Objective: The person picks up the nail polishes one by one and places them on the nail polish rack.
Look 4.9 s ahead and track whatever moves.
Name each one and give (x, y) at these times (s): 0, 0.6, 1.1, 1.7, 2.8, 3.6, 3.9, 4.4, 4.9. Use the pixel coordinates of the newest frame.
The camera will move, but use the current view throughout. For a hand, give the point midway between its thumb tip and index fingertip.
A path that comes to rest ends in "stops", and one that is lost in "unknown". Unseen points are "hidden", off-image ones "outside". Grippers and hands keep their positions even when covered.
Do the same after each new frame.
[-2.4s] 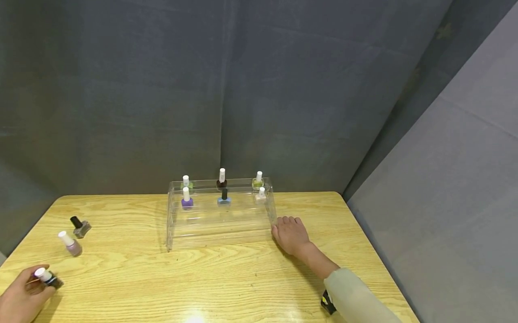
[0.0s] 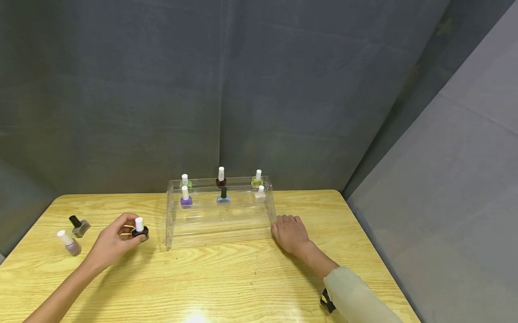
black nail polish with white cap: (140, 229) (165, 215) (180, 211) (187, 215) stops
left hand: (155, 227) (179, 215) (192, 210) (198, 213) (199, 216) (176, 213) (142, 212) (81, 222) (79, 229)

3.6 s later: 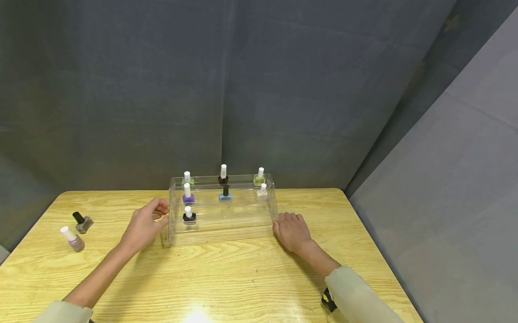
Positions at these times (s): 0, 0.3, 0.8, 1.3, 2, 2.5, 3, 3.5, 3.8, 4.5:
mauve nail polish with white cap: (74, 240) (74, 240) (74, 240) (74, 240) (71, 237) (73, 236) (79, 232) (96, 223) (113, 219) (146, 210)
left hand: (178, 211) (144, 210) (84, 218) (82, 226) (92, 234) (88, 232) (93, 227) (109, 219) (125, 214) (158, 207)

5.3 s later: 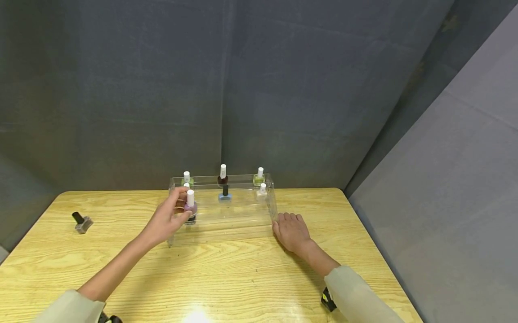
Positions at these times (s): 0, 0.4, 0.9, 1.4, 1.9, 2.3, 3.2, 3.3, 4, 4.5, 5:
mauve nail polish with white cap: (191, 203) (208, 204) (218, 201) (222, 204) (227, 207) stops
left hand: (202, 201) (219, 202) (228, 199) (232, 203) (236, 207) (237, 208) (236, 209) (235, 209) (210, 216) (154, 211) (111, 211)

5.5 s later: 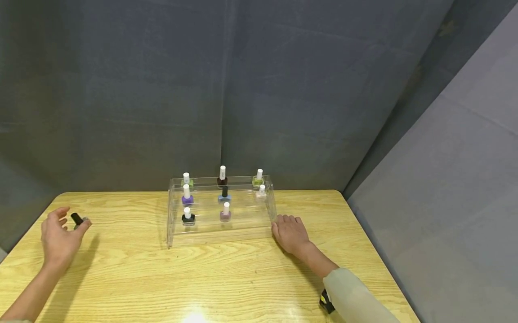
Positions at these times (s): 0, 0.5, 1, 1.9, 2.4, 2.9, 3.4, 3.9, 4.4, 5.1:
clear gray nail polish with black cap: (80, 222) (80, 222) (82, 222) (101, 219) (128, 211) (152, 206) (183, 206) (206, 205) (228, 203) (254, 206)
left hand: (91, 214) (93, 214) (97, 217) (111, 214) (136, 208) (161, 204) (190, 204) (214, 202) (236, 201) (261, 203)

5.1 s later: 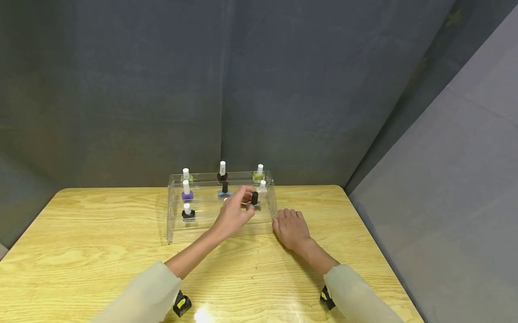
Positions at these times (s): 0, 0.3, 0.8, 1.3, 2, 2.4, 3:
clear gray nail polish with black cap: (254, 202) (260, 200) (261, 199) (262, 201) (264, 206) stops

